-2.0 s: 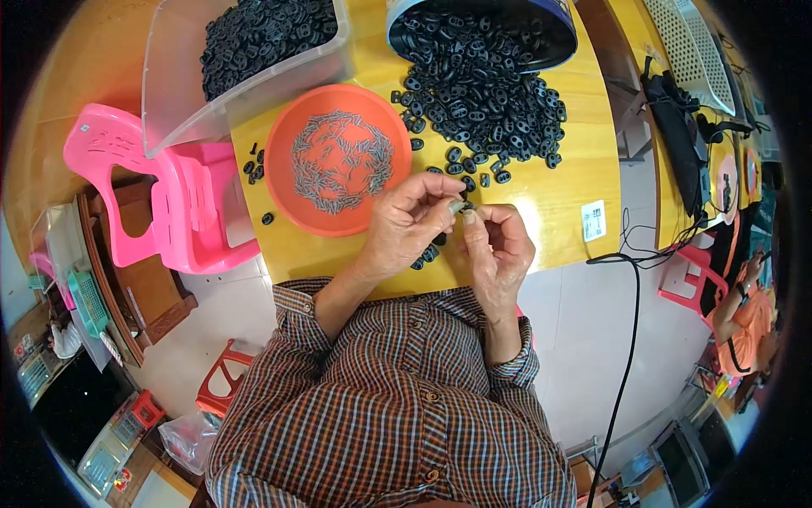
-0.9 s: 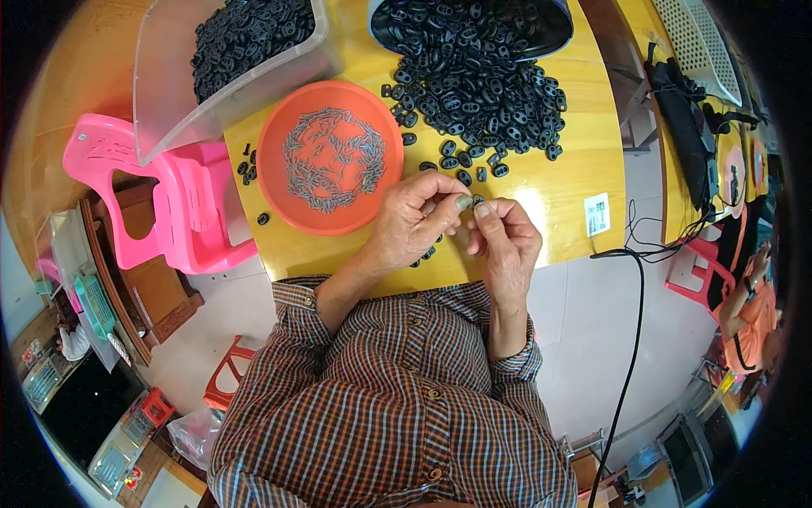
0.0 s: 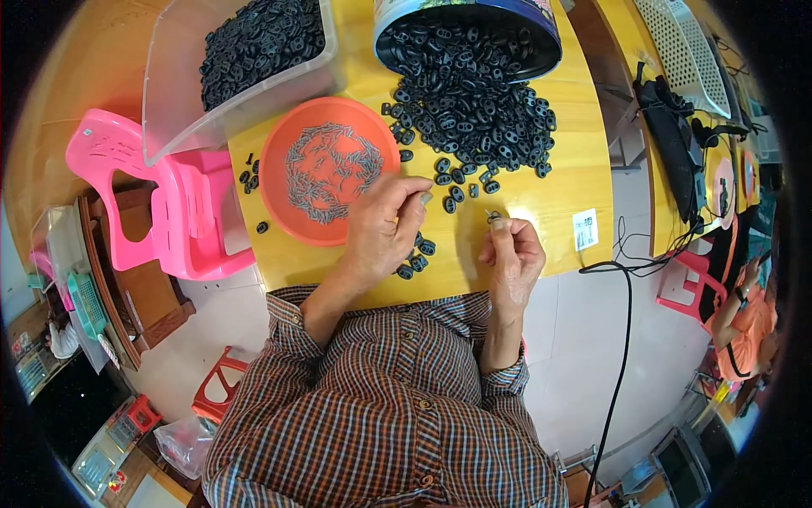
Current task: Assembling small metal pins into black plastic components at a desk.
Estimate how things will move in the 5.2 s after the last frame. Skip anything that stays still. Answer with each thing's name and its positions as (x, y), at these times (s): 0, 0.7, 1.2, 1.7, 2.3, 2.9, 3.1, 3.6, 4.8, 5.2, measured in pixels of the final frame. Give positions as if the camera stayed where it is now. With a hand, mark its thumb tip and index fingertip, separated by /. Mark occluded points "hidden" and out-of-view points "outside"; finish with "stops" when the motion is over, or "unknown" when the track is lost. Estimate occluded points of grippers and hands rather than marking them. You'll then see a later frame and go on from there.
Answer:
black oval plastic piece: (494, 217) (492, 217) (488, 221) (492, 219) (489, 216) (487, 219) (483, 225) (479, 226) (469, 236) (466, 247)
black oval plastic piece: (449, 204) (457, 207) (463, 209) (467, 219) (466, 217) (464, 214) (462, 212) (462, 214) (462, 230) (461, 243)
left hand: (425, 197)/(430, 187) (451, 210)/(448, 194) (453, 218)/(465, 196) (459, 228)/(471, 207) (466, 230)/(472, 210) (460, 227)/(470, 202) (458, 225)/(468, 201) (458, 228)/(468, 201) (455, 240)/(468, 219) (456, 251)/(470, 233)
right hand: (501, 220)/(496, 229) (498, 220)/(493, 228) (498, 224)/(491, 230) (501, 224)/(492, 226) (500, 221)/(488, 222) (500, 224)/(490, 225) (494, 229)/(487, 231) (486, 231)/(482, 234) (478, 238)/(472, 240) (473, 248)/(470, 249)

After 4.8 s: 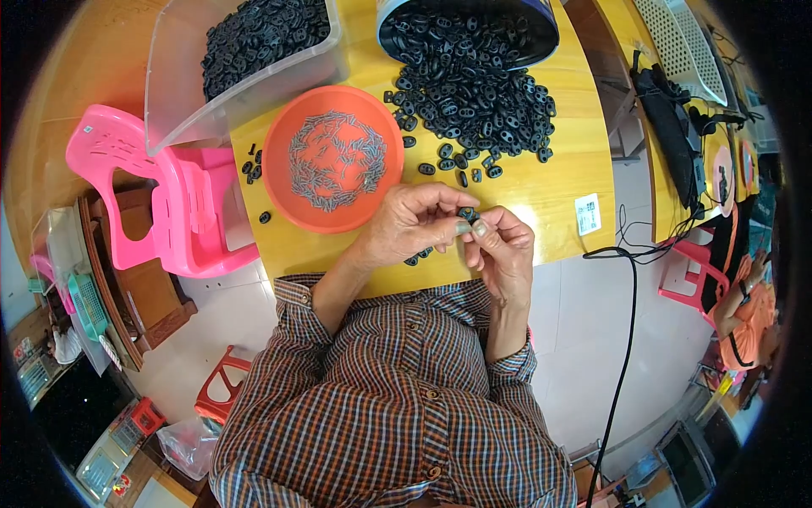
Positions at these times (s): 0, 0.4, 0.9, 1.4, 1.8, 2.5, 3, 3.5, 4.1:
black oval plastic piece: (473, 218) (471, 230) (467, 218) (444, 239) stops
black oval plastic piece: (467, 213) (466, 226) (465, 215) (444, 239) stops
black oval plastic piece: (462, 179) (462, 179) (462, 179) (462, 179) (462, 179) (459, 197) (445, 210) stops
left hand: (459, 225)/(472, 203) (461, 235)/(474, 216) (457, 222)/(472, 206) (402, 180)/(410, 171) (363, 169)/(367, 162) (423, 199)/(429, 188) (442, 215)/(448, 197) (437, 207)/(447, 197) (444, 211)/(455, 200)
right hand: (482, 222)/(477, 225) (478, 232)/(474, 234) (475, 223)/(471, 223) (455, 241)/(458, 243) (472, 199)/(479, 196) (475, 199)/(466, 198) (467, 211)/(456, 213) (466, 210)/(454, 210) (472, 213)/(463, 220)

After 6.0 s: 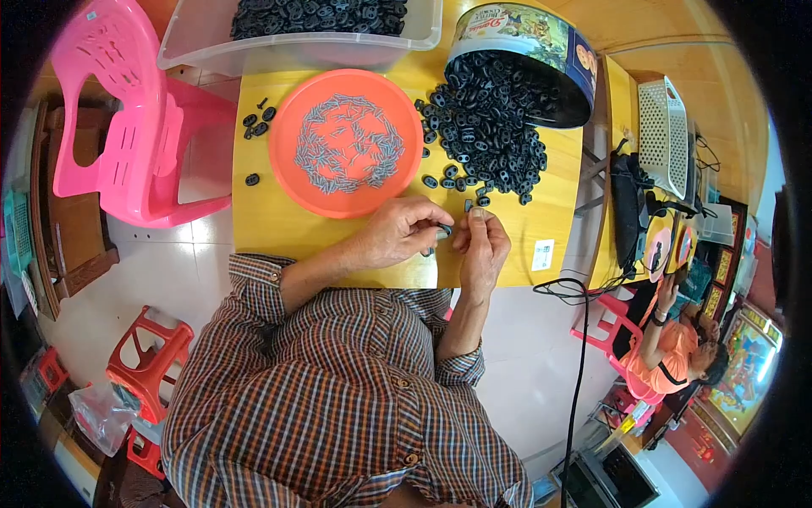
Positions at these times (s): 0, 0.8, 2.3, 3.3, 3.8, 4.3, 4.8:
left hand: (435, 229)/(446, 224) (435, 231)/(447, 227) (446, 219)/(453, 210) (442, 202)/(448, 202) (443, 205)/(449, 204) (441, 218)/(452, 209) (433, 230)/(442, 225)
right hand: (478, 210)/(468, 217) (478, 209)/(481, 208) (473, 219)/(472, 220) (472, 229)/(469, 211) (471, 229)/(468, 219) (471, 232)/(466, 218) (453, 225)/(455, 220)

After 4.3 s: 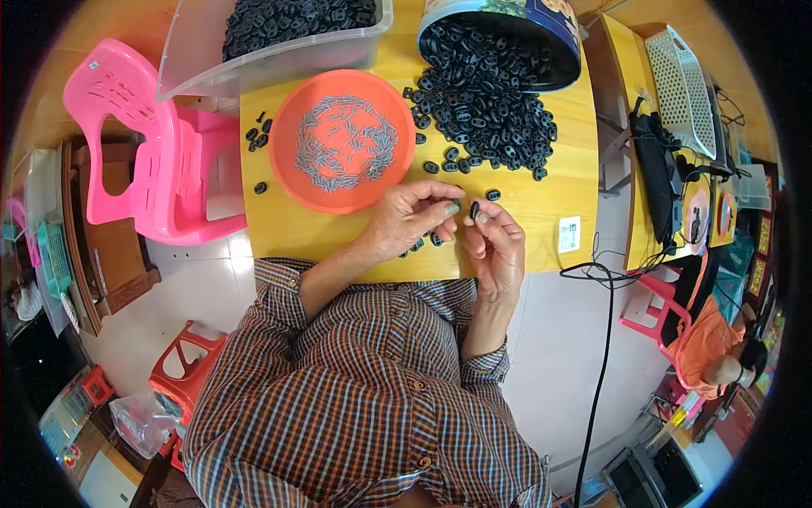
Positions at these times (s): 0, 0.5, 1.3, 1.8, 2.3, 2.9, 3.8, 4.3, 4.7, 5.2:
black oval plastic piece: (475, 210) (459, 207) (448, 216) (446, 215) (447, 218) (440, 219) (462, 212) (457, 209) stops
left hand: (448, 206)/(460, 195) (441, 219)/(451, 213) (435, 213)/(446, 207) (435, 217)/(449, 209) (433, 214)/(440, 212) (373, 174)/(376, 163) (429, 194)/(436, 182) (343, 162)/(343, 154) (348, 159)/(350, 152) (353, 161)/(350, 154)
right hand: (484, 217)/(477, 202) (466, 212)/(468, 207) (460, 216)/(454, 221) (458, 214)/(449, 229) (456, 217)/(446, 231) (446, 221)/(447, 219) (468, 215)/(466, 218) (464, 212)/(462, 215) stops

